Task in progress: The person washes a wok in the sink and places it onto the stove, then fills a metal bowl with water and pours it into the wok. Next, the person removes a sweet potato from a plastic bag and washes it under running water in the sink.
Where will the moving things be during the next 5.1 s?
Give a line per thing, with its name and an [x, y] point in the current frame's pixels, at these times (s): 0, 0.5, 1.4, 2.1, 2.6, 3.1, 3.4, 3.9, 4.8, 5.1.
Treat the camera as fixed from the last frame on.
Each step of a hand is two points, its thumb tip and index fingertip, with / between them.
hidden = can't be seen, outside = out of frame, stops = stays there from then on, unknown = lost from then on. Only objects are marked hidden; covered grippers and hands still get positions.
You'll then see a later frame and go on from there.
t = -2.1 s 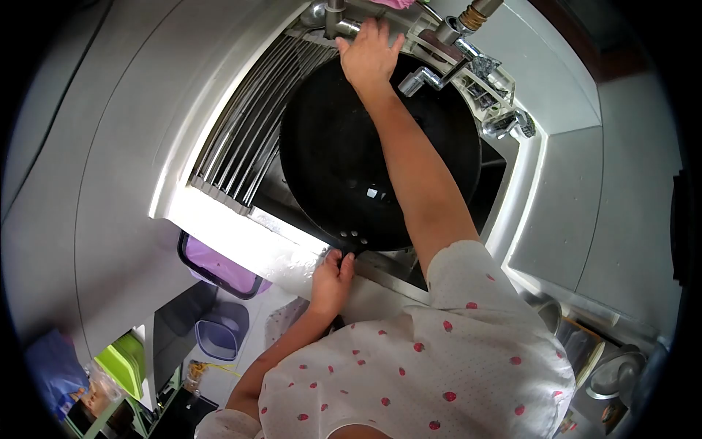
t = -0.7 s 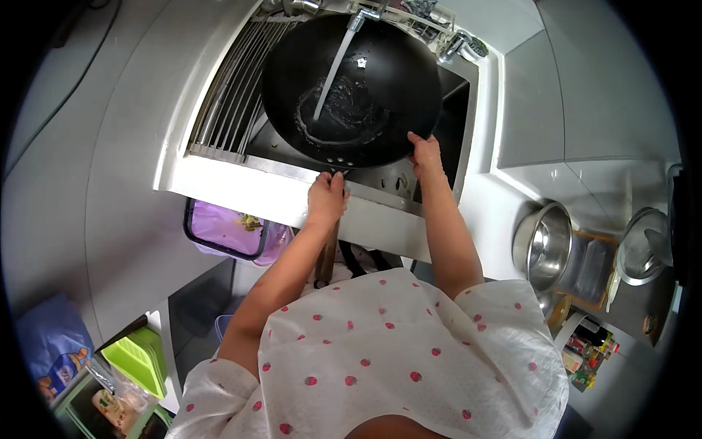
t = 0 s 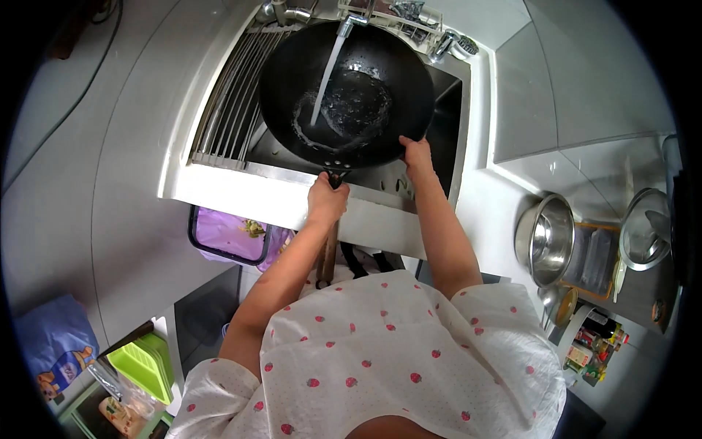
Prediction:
black wok with wooden handle: [347, 94] [346, 97] [361, 102] [341, 91] [333, 80] [323, 81] [334, 78] [351, 89] [428, 326] [455, 416]
left hand: [344, 186]/[337, 185] [343, 187]/[336, 188] [346, 187]/[344, 186] [344, 189]/[339, 189] [345, 190]/[335, 188] [346, 190]/[335, 187] [342, 190]/[335, 188] [344, 190]/[340, 188] [320, 322]/[318, 317] [341, 383]/[342, 379]
right hand: [400, 137]/[404, 127] [400, 140]/[403, 133] [398, 140]/[401, 134] [378, 121]/[386, 98] [308, 38]/[312, 33] outside [303, 70]/[299, 57] [409, 140]/[410, 126] [435, 300]/[442, 281] [439, 377]/[450, 365]

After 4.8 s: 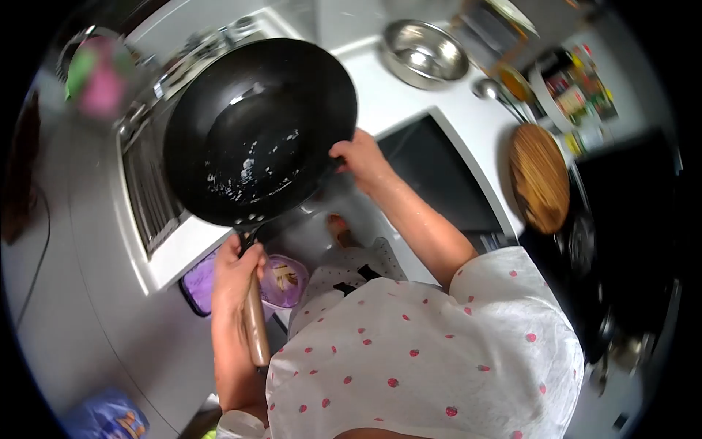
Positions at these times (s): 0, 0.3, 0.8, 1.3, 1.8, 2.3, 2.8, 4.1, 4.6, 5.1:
black wok with wooden handle: [260, 133] [402, 172] [584, 245] [610, 278] [610, 272] [609, 263] [614, 269] [610, 212] [610, 212] hidden
stainless steel bowl: [424, 54] [424, 54] [424, 54] [424, 54] [424, 54] [424, 54] [424, 54] [424, 54] [414, 78] [225, 116]
left hand: [260, 245]/[256, 244] [321, 283]/[318, 278] [527, 295]/[522, 295] [585, 310]/[583, 310] [591, 301]/[588, 303] [591, 297]/[588, 297] [593, 290]/[586, 296] [399, 86]/[399, 84] [353, 77]/[351, 78] [180, 152]/[185, 145]
right hand: [333, 151]/[327, 137] [424, 205]/[421, 186] [569, 272]/[570, 258] [603, 308]/[604, 300] [603, 302]/[605, 296] [604, 294]/[603, 289] [610, 307]/[611, 305] [459, 77]/[456, 86] [456, 104]/[454, 106] [276, 101]/[279, 107]

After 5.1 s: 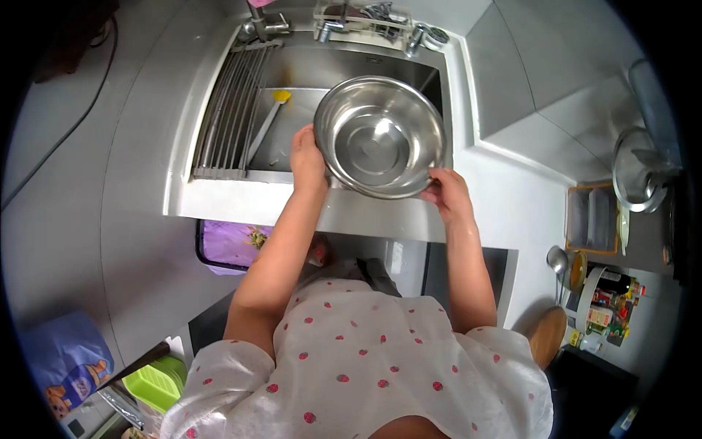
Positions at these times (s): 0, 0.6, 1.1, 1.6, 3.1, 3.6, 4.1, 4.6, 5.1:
stainless steel bowl: [380, 137] [325, 109] [324, 81] [324, 81] [307, 124] stops
left hand: [308, 130]/[317, 124] [304, 133]/[303, 134] [295, 44]/[289, 43] [288, 11]/[283, 8] [285, 139]/[285, 133] [277, 134]/[278, 129] [283, 134]/[285, 125] stops
right hand: [432, 169]/[429, 173] [355, 128]/[355, 130] [300, 55]/[304, 36] [280, 23]/[287, 9] [351, 139]/[354, 131] [360, 146]/[363, 136] [358, 145]/[362, 131] [346, 140]/[348, 134] [350, 143]/[352, 138]

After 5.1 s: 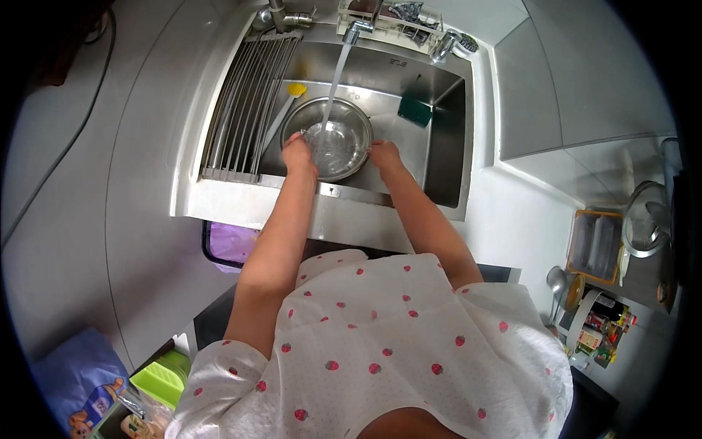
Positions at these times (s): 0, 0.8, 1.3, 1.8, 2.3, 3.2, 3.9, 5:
left hand: [301, 136]/[300, 129] [300, 141]/[299, 130] [301, 142]/[298, 135] [299, 141]/[298, 130] [300, 138]/[297, 130] [300, 140]/[296, 134] stops
right hand: [366, 148]/[369, 143] [367, 150]/[368, 146] [362, 151]/[363, 145] [361, 151]/[363, 145] [359, 150]/[361, 144] [355, 150]/[356, 144] [355, 150]/[358, 144] [347, 149]/[349, 145]

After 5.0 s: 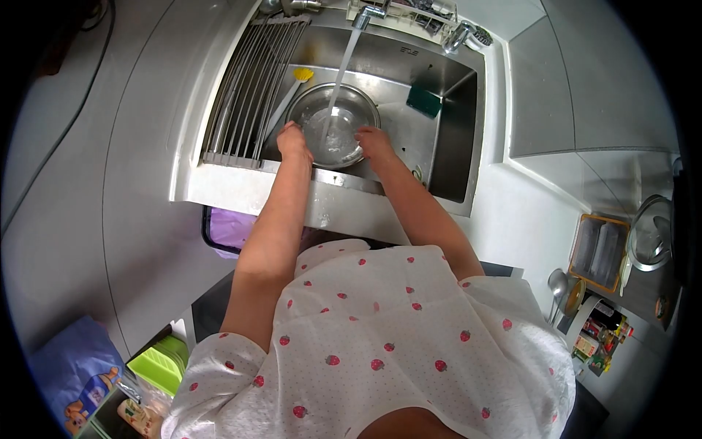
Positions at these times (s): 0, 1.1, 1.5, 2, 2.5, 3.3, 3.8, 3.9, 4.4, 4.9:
left hand: [296, 126]/[295, 119] [295, 127]/[295, 119] [297, 127]/[296, 117] [296, 125]/[295, 117] [296, 123]/[296, 115] [299, 123]/[298, 113] [295, 87]/[297, 79] [303, 67]/[303, 60] [311, 9]/[318, 3] outside
right hand: [353, 136]/[355, 133] [354, 133]/[355, 129] [351, 132]/[351, 129] [350, 131]/[351, 127] [351, 131]/[350, 127] [351, 131]/[350, 128] [313, 102]/[312, 101] [305, 86]/[310, 80] [310, 13]/[315, 6] [308, 0]/outside

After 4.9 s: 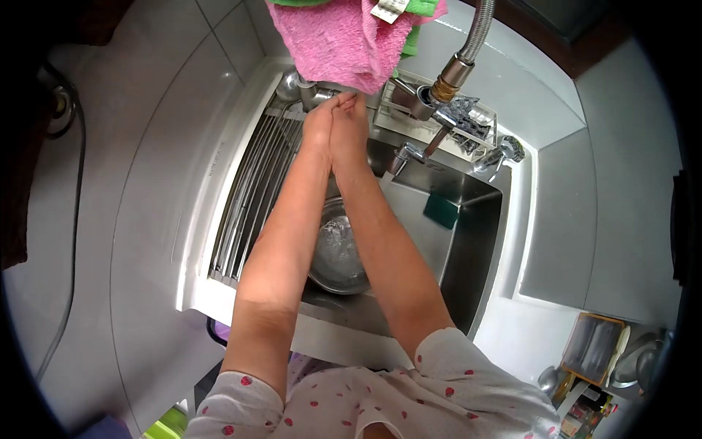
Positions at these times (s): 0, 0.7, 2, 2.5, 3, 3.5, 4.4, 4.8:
stainless steel bowl: [340, 247] [340, 247] [459, 366] outside outside outside outside outside
left hand: [338, 96]/[355, 95] [323, 218]/[325, 212] [397, 328]/[404, 302] outside/[522, 438] outside outside outside outside
right hand: [334, 110]/[349, 94] [355, 236]/[363, 216] [499, 358]/[507, 344] outside outside outside outside outside

